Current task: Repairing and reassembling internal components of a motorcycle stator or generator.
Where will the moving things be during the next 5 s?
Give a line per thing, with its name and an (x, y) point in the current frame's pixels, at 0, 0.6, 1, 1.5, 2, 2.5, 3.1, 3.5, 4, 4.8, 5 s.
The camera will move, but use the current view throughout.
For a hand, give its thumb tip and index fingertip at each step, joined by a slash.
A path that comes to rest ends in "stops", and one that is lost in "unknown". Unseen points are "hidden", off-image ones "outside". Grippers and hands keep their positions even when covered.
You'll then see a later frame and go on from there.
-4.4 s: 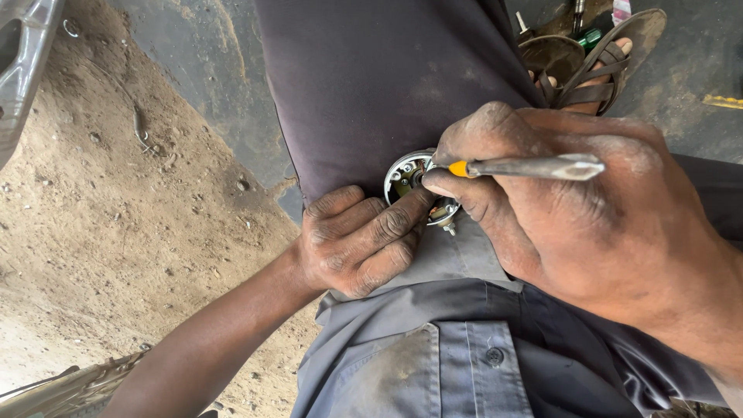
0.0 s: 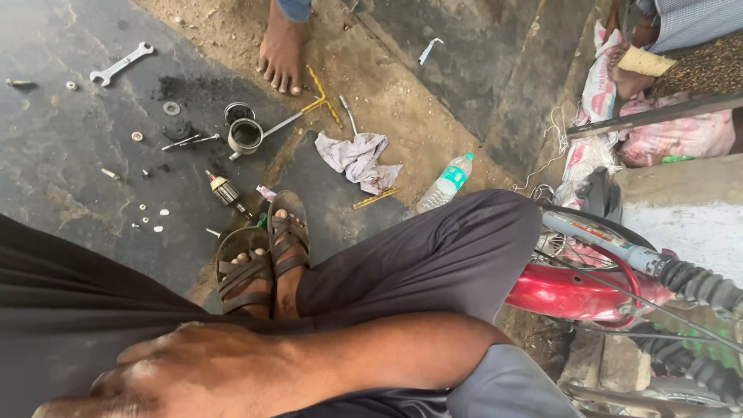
screwdriver with yellow band: hidden (110, 402) (111, 386) (255, 325) (315, 387) stops
round metal motor end cap with brushes: hidden (177, 376) (156, 381) (164, 385) (161, 377) (128, 400) (128, 399) (126, 398) (126, 392) (130, 386) (130, 386)
right hand: outside/(67, 413) outside (129, 388)/(119, 369) (255, 342)/(261, 314) (168, 378)/(166, 357) (129, 405)/(123, 384) (139, 385)/(124, 380) (127, 381)/(118, 375) (130, 384)/(113, 376) (143, 379)/(128, 365) (149, 372)/(128, 366)

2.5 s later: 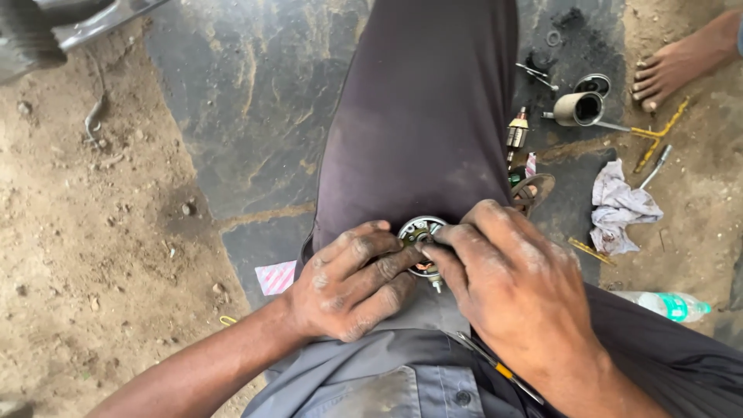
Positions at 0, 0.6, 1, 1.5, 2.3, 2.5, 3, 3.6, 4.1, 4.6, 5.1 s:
round metal motor end cap with brushes: (426, 246) (425, 245) (426, 244) (424, 239) (424, 236) (424, 236) (425, 235) (415, 236) (407, 239) (408, 237) (412, 231)
left hand: (404, 287)/(411, 271) (399, 283)/(398, 270) (401, 281)/(399, 266) (407, 273)/(389, 271) (405, 267)/(394, 270) (407, 267)/(391, 269) (400, 265)/(390, 268) (386, 274)/(393, 270) (383, 280)/(375, 272) (392, 277)/(376, 275) (389, 274)/(383, 264)
right hand: (433, 253)/(444, 236) (448, 246)/(428, 229) (449, 236)/(431, 222) (434, 237)/(427, 220) (436, 240)/(435, 220) (449, 241)/(434, 221) (433, 239)/(432, 223) (447, 239)/(429, 211) (432, 235)/(415, 219) (421, 234)/(412, 220) (424, 239)/(418, 222)

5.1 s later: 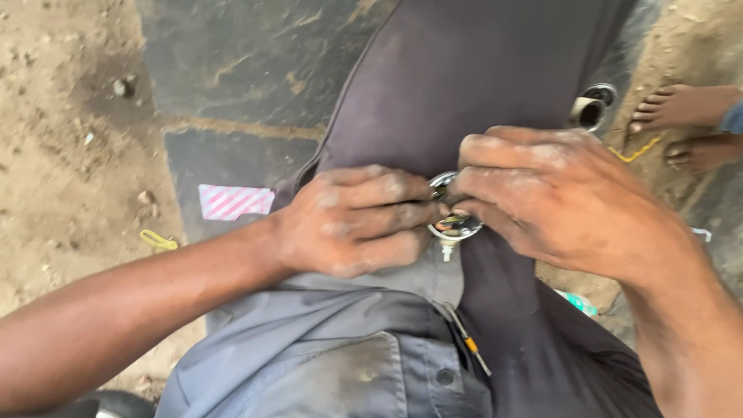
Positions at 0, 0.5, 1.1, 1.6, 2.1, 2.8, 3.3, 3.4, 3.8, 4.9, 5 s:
round metal motor end cap with brushes: (453, 207) (446, 210) (438, 206) (437, 207) (440, 212) (441, 207) (444, 207) (446, 209) (439, 206) (455, 204) (460, 209)
right hand: (460, 218)/(459, 198) (467, 214)/(468, 193) (449, 212)/(446, 185) (471, 217)/(452, 188) (478, 219)/(474, 198) (488, 207)/(461, 189) (495, 230)/(461, 208) (484, 231)/(460, 208) (475, 209)/(468, 187) (485, 233)/(479, 199) (514, 221)/(517, 188)

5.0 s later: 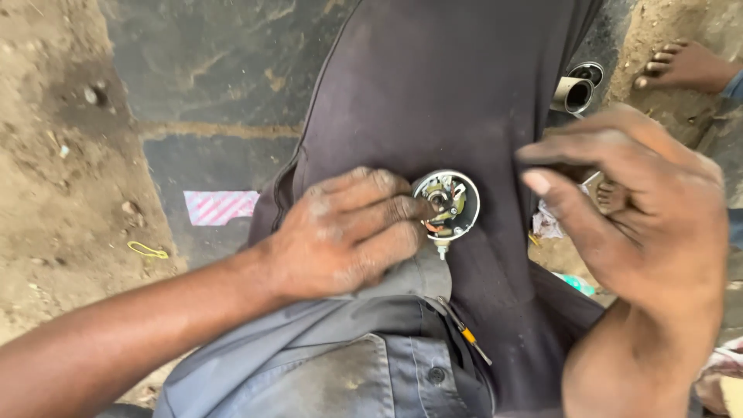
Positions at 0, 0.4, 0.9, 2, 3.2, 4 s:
screwdriver with yellow band: (468, 336) (468, 336) (469, 331) hidden (509, 346) (473, 317)
round metal motor end cap with brushes: (446, 206) (444, 198) (452, 194) (448, 204) (462, 198) (466, 189)
left hand: (411, 249)/(412, 234) (413, 239)/(416, 227) (431, 236)/(416, 236) (414, 252)/(415, 235) (422, 242)/(417, 238) (427, 233)/(427, 223)
right hand: (502, 212)/(501, 179) (503, 265)/(511, 247) (470, 337)/(468, 290) (456, 228)/(472, 200) unknown

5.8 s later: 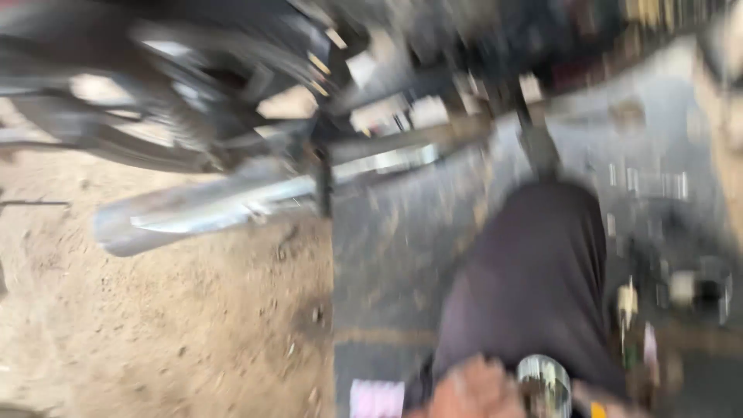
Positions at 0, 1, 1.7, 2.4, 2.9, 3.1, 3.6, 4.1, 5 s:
screwdriver with yellow band: hidden (583, 377) (591, 372) (611, 366) (625, 377) (625, 379) (595, 362) (608, 352) (550, 328)
round metal motor end cap with brushes: (542, 385) (527, 346) (530, 342) (524, 335) (532, 324) (529, 330) (528, 339) (529, 338) (525, 330)
left hand: (503, 400)/(500, 391) (500, 382)/(506, 367) (509, 367)/(498, 368) (512, 363)/(499, 363) (500, 372)/(501, 356) (503, 367)/(503, 355) (501, 364)/(505, 358) (508, 368)/(507, 362) (506, 359)/(502, 359)

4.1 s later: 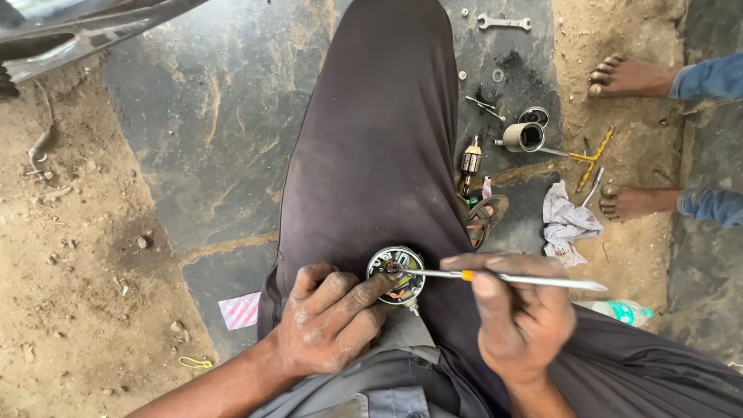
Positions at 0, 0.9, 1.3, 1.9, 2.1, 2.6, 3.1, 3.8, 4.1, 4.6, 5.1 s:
screwdriver with yellow band: (469, 275) (416, 260) (439, 225) (431, 241) (431, 248) (525, 289) (465, 288) (471, 272) (474, 270) (481, 266) (515, 320)
left hand: (378, 314)/(374, 309) (376, 304)/(368, 308) (376, 312)/(363, 312) (379, 316)/(372, 313) (380, 312)/(368, 313) (387, 314)/(380, 311) (385, 317)/(385, 304) (391, 313)/(377, 321) (393, 313)/(381, 320) (386, 323)/(376, 326) (396, 317)/(397, 312)
right hand: (485, 271)/(502, 260) (414, 265)/(391, 251) (403, 250)/(400, 237) (404, 276)/(395, 252) (406, 269)/(407, 245) (552, 299)/(575, 285) (482, 299)/(502, 289) (496, 271)/(512, 255) (500, 267)/(513, 250) (512, 255)/(500, 238) (541, 312)/(553, 306)

